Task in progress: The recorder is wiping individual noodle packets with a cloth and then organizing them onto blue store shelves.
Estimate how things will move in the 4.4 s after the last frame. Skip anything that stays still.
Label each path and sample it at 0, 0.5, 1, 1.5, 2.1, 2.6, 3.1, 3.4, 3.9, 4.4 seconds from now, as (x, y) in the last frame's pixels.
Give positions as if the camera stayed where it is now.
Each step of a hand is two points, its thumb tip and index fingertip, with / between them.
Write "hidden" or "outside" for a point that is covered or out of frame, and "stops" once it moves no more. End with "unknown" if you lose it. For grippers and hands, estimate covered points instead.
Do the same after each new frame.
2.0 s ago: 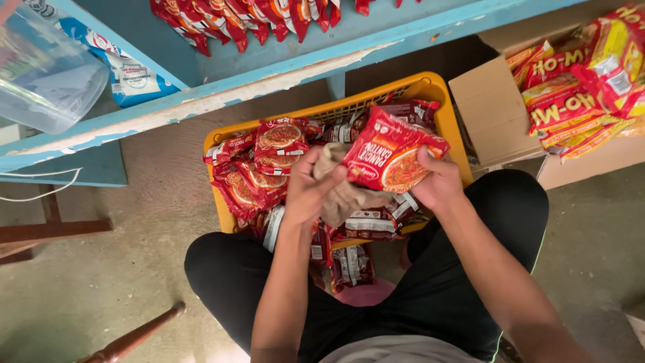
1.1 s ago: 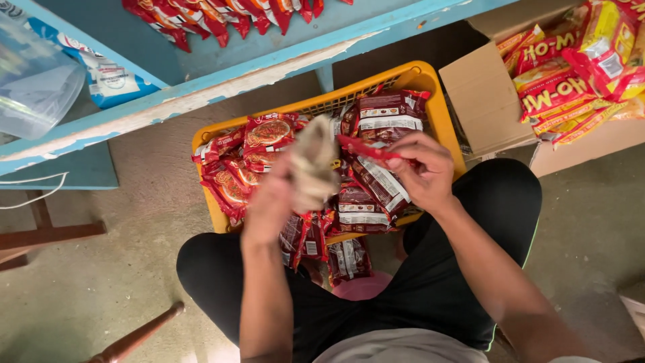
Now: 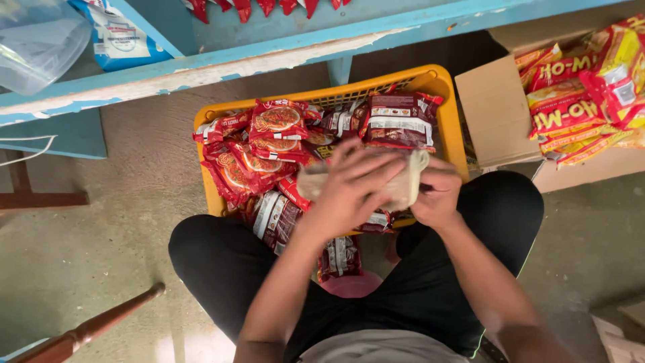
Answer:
beige cloth: (388, 182) (362, 184) (390, 180) (309, 163) (402, 184) (341, 172) (342, 168) (379, 175) (311, 151) (368, 157)
red-orange Pancit Canton noodle packet: (401, 176) (401, 175) (399, 206) (413, 152) (392, 209) (381, 180) (364, 119) (386, 133) (402, 142) (388, 157)
left hand: (395, 192)/(405, 167) (355, 163)/(356, 166) (396, 181)/(395, 166) (300, 140)/(303, 124) (385, 192)/(390, 177) (333, 189)/(343, 165) (390, 174)/(386, 129) (387, 173)/(382, 134) (315, 146)/(317, 140) (377, 174)/(369, 183)
right hand: (392, 178)/(398, 184) (420, 162)/(420, 167) (392, 175)/(404, 179) (463, 144)/(457, 154) (395, 187)/(400, 174) (388, 202)/(377, 165) (391, 148)/(387, 152) (410, 147)/(393, 151) (436, 140)/(412, 142) (413, 148)/(387, 138)

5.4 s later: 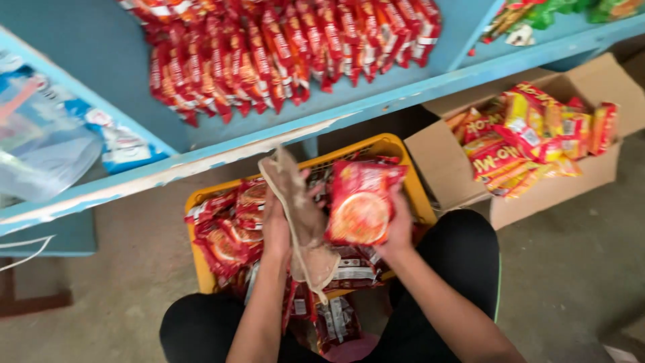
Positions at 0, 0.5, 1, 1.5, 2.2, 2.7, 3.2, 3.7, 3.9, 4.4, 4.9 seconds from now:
beige cloth: (300, 217) (328, 240) (383, 208) (348, 225) (356, 207) (404, 231) (352, 236) (320, 250) (325, 249) (328, 219) (276, 219)
red-orange Pancit Canton noodle packet: (363, 204) (364, 205) (357, 180) (372, 216) (369, 210) (354, 203) (380, 240) (333, 207) (341, 206) (353, 228) (343, 213)
left hand: (286, 191)/(291, 175) (327, 190)/(337, 192) (384, 233)/(364, 199) (338, 208)/(328, 176) (368, 228)/(363, 198) (393, 255)/(400, 237) (367, 233)/(346, 190) (299, 196)/(293, 199) (293, 194)/(291, 191) (336, 208)/(316, 185) (255, 187)/(280, 170)
right hand: (393, 188)/(374, 188) (395, 192)/(375, 189) (386, 191)/(359, 186) (388, 191)/(365, 186) (397, 183)/(354, 185) (394, 189)/(396, 214) (389, 192)/(351, 203) (369, 199)/(349, 211) (367, 202)/(361, 206) (364, 207)/(357, 212) (370, 193)/(358, 194)

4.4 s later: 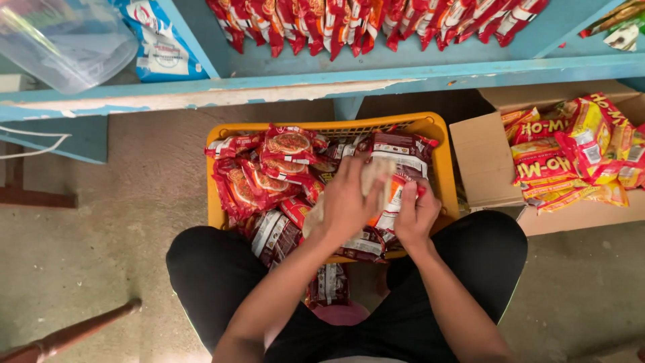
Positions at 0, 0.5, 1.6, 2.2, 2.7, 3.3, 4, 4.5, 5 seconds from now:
beige cloth: (368, 187) (312, 173) (348, 200) (324, 163) (379, 188) (334, 208) (328, 207) (377, 190) (330, 195)
red-orange Pancit Canton noodle packet: (391, 202) (383, 184) (387, 200) (365, 200) (371, 151) (356, 173) (362, 175) (400, 204) (381, 195)
left hand: (379, 177)/(364, 148) (304, 134)/(332, 123) (375, 164)/(360, 162) (347, 147)/(336, 151) (391, 184)/(388, 150) (313, 144)/(314, 139) (306, 143)/(304, 140) (395, 195)/(386, 173) (348, 166)/(323, 138)
right hand: (409, 183)/(398, 187) (419, 170)/(403, 168) (408, 181)/(391, 191) (394, 183)/(380, 193) (428, 168)/(395, 153) (371, 191)/(381, 182) (391, 187)/(401, 187) (387, 195)/(390, 193) (407, 186)/(409, 188)

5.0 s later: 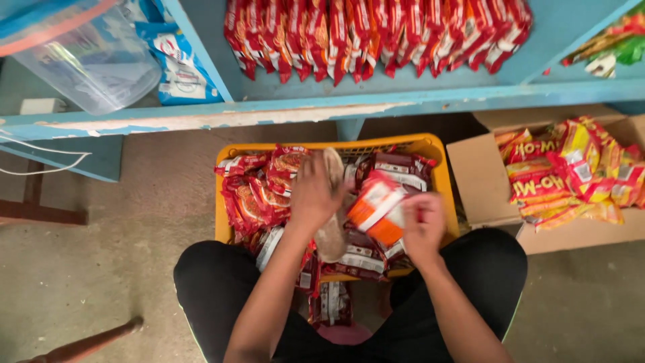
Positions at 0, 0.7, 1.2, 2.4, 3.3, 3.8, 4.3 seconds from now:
beige cloth: (332, 212) (355, 212) stops
red-orange Pancit Canton noodle packet: (380, 209) (401, 179) outside outside outside outside outside
left hand: (348, 182)/(325, 155) (382, 194)/(387, 148) outside outside outside outside (371, 255)/(363, 233)
right hand: (405, 200)/(406, 202) (400, 200)/(402, 185) outside outside outside outside (401, 189)/(402, 166)

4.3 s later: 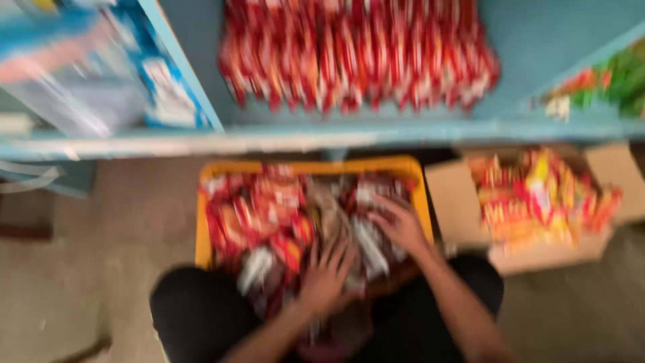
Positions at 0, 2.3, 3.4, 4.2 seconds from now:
beige cloth: (331, 217) hidden (114, 292) (279, 228)
red-orange Pancit Canton noodle packet: (279, 188) (279, 188) (269, 199) (319, 188)
red and yellow noodle packet: hidden (383, 244) (277, 235) hidden
right hand: (387, 204)/(388, 182) (363, 228)/(360, 221) (284, 192)/(279, 180) (353, 164)/(311, 157)

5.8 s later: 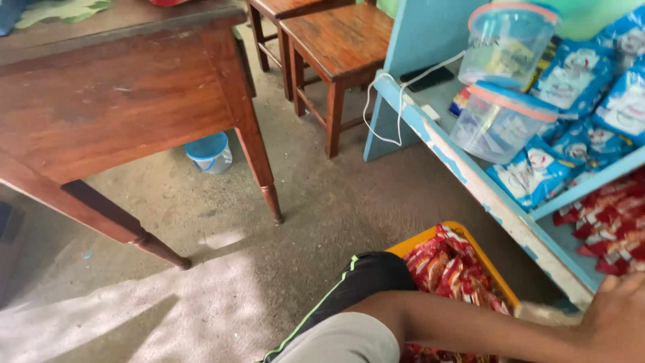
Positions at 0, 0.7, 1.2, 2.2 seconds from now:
beige cloth: (544, 315) (632, 345) (585, 353) (588, 357)
right hand: (565, 256)/(562, 244) outside outside outside/(636, 354)

